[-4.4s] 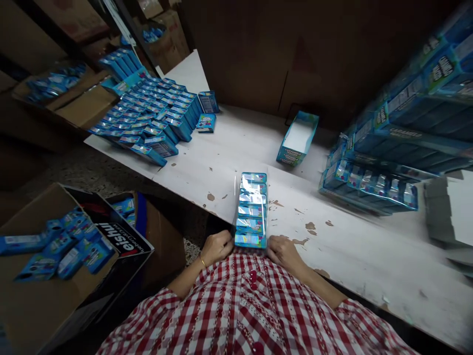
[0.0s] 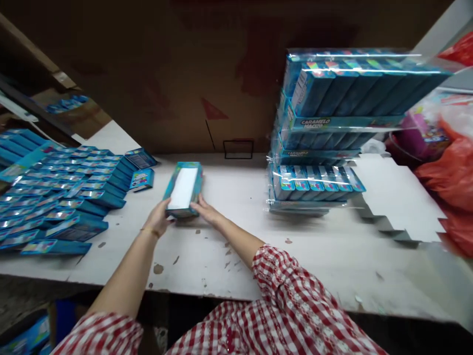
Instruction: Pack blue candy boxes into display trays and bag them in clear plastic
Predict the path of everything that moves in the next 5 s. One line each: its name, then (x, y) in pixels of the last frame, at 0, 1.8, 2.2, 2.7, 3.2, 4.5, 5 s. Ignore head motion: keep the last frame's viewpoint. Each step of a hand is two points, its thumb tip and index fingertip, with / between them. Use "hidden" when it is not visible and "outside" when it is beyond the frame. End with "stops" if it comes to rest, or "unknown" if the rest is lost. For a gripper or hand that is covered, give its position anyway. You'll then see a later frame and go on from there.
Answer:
blue display tray: (183, 188) hidden (177, 188) (203, 239) (180, 253) stops
bunch of four blue candy boxes: hidden hidden hidden hidden hidden (83, 228) (96, 223)
right hand: (193, 204)/(198, 194) (248, 194)/(250, 184) (173, 214)/(177, 215) (211, 302)/(212, 298) (203, 318)/(198, 302) (60, 229)/(48, 219) (69, 207)/(76, 192)

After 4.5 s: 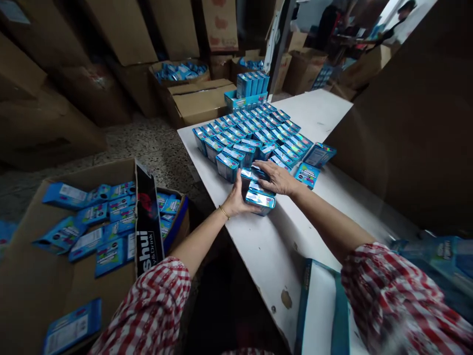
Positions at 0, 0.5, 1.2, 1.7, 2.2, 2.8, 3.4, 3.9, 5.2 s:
blue display tray: (323, 311) (323, 311) (323, 311) (323, 311) (332, 344) (336, 341) (336, 341) (336, 341) (332, 337)
bunch of four blue candy boxes: (258, 188) (269, 193) (380, 342) (370, 338) (364, 318) (364, 332) stops
blue candy box: (319, 155) (319, 155) (319, 155) (319, 155) (319, 155) (317, 157) (311, 170) (276, 208) (338, 332)
blue candy box: (307, 176) (307, 176) (307, 176) (307, 176) (307, 176) (307, 176) (297, 184) hidden (319, 349)
right hand: (257, 182)/(252, 164) (281, 174)/(282, 160) (434, 334)/(394, 281) (390, 319)/(374, 284) (331, 352)/(330, 291) (321, 166)/(329, 148) (319, 176)/(320, 167) (290, 229)/(284, 210) outside

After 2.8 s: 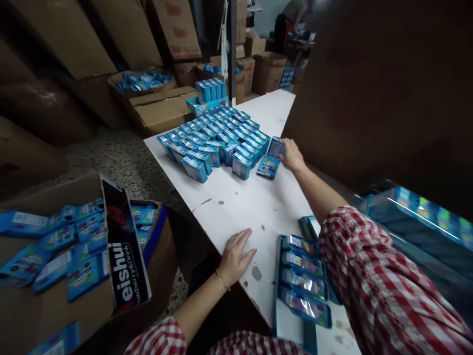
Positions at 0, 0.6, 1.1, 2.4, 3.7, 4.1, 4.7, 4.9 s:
blue display tray: (297, 301) (297, 301) (297, 301) (294, 294) (286, 295) (287, 287) stops
bunch of four blue candy boxes: (303, 278) (303, 278) (303, 278) (303, 278) (300, 262) (295, 262) stops
blue candy box: (277, 149) (274, 161) (246, 202) (307, 322) (296, 311) (297, 317) stops
blue candy box: (268, 167) (262, 174) hidden (296, 341) (300, 345) (302, 351) stops
clear plastic bag: hidden hidden hidden hidden hidden hidden outside (300, 308)
left hand: (253, 249)/(252, 229) (264, 180)/(261, 174) unknown
right hand: (277, 156)/(281, 140) (277, 165)/(277, 157) (251, 212)/(246, 198) outside/(289, 339) unknown

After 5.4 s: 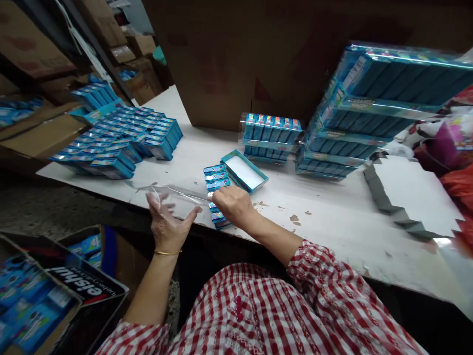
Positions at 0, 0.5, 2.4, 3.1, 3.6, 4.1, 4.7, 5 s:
blue display tray: (220, 202) (220, 202) (220, 202) (220, 202) (216, 210) (216, 233) (215, 221) (216, 220)
bunch of four blue candy boxes: (217, 184) (217, 184) (217, 184) (217, 184) (205, 194) (208, 213) (209, 202) (209, 200)
blue candy box: (219, 207) (219, 207) (219, 207) (219, 207) (215, 215) (213, 242) (212, 228) (212, 226)
blue candy box: (223, 217) (223, 217) (223, 217) (223, 217) (219, 225) (215, 255) (214, 242) (214, 239)
clear plastic bag: (171, 199) (170, 201) (203, 160) (186, 159) (191, 172) (200, 177) (199, 172) (198, 170)
left hand: (199, 210)/(151, 189) (183, 208)/(176, 200) (191, 168)/(195, 170) (171, 172)/(174, 175) (184, 187)/(182, 184) (191, 199)/(184, 194) (193, 188)/(194, 186) (193, 186)/(194, 187)
right hand: (210, 199)/(217, 201) (207, 202)/(210, 206) (220, 161)/(222, 167) (199, 159)/(203, 159) (209, 174)/(210, 176) (218, 189)/(221, 185) (218, 183)/(217, 180) (219, 178)/(216, 179)

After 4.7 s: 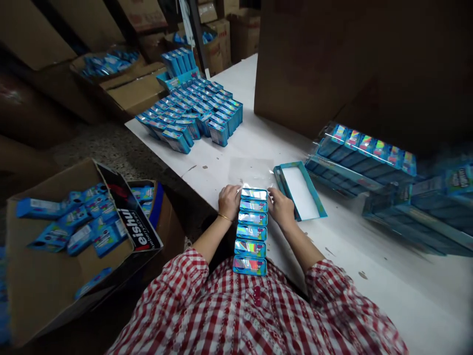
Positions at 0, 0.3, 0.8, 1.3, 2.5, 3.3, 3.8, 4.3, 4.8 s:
blue display tray: (251, 235) (253, 233) (251, 227) (254, 216) (251, 235) (253, 235) (236, 205) (241, 205) (238, 202)
bunch of four blue candy boxes: (253, 214) (254, 214) (252, 214) (255, 207) (250, 216) (253, 214) (242, 187) (247, 186) (248, 187)
blue candy box: (251, 248) (251, 246) (249, 242) (254, 229) (250, 248) (252, 249) (220, 205) (224, 203) (223, 199)
blue candy box: (250, 266) (251, 265) (247, 262) (252, 250) (250, 267) (251, 268) (210, 216) (214, 213) (210, 207)
clear plastic bag: (251, 176) (252, 174) (256, 175) (258, 169) (251, 187) (253, 220) (233, 198) (240, 195) (238, 193)
left hand: (240, 191)/(242, 188) (242, 190)/(243, 191) (240, 186)/(241, 188) (241, 180)/(243, 183) (234, 210)/(233, 215) (229, 258)/(224, 266) (205, 212)/(209, 214) (205, 210)/(213, 213) (187, 203)/(199, 205)
right hand: (268, 196)/(266, 191) (270, 191)/(266, 189) (272, 189)/(269, 192) (271, 186)/(267, 186) (265, 214)/(265, 218) (270, 263)/(273, 271) (224, 236)/(226, 244) (273, 197)/(271, 198) (285, 176)/(283, 176)

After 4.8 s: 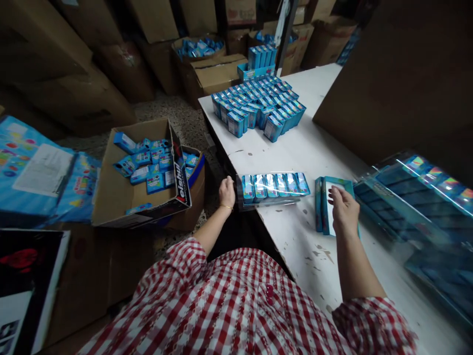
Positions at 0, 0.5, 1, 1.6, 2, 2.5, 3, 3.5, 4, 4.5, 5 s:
blue display tray: (273, 194) (271, 194) (271, 195) (269, 196) (354, 182) outside outside outside hidden hidden hidden
blue display tray: (336, 206) (336, 206) (336, 206) (336, 206) (336, 206) (336, 206) (336, 206) (291, 187) (284, 191) stops
bunch of four blue candy boxes: (286, 184) (285, 184) (285, 184) (283, 186) (387, 174) outside outside outside hidden hidden hidden
blue candy box: (260, 186) (258, 187) (259, 186) (258, 187) (338, 157) outside outside outside hidden hidden hidden
blue candy box: (248, 188) (247, 188) (248, 188) (250, 189) (320, 150) (455, 139) outside outside hidden hidden hidden
clear plastic bag: (273, 187) (272, 187) (272, 188) (270, 189) (356, 168) outside outside outside hidden hidden hidden
bunch of four blue candy boxes: (276, 123) (276, 123) (276, 123) (276, 123) (276, 123) (276, 123) (276, 123) (276, 123) (277, 125) (285, 132) (285, 135)
left hand: (230, 177)/(237, 183) (235, 174)/(239, 182) (236, 179)/(246, 183) (246, 179)/(243, 186) (337, 125)/(328, 133) unknown
right hand: (331, 187)/(327, 187) (309, 175)/(309, 183) (308, 181)/(312, 188) (311, 178)/(311, 185) outside outside (391, 231)/(402, 211) (282, 217)/(275, 218) (272, 127)/(287, 109) (283, 136)/(278, 119) (300, 116)/(293, 115)

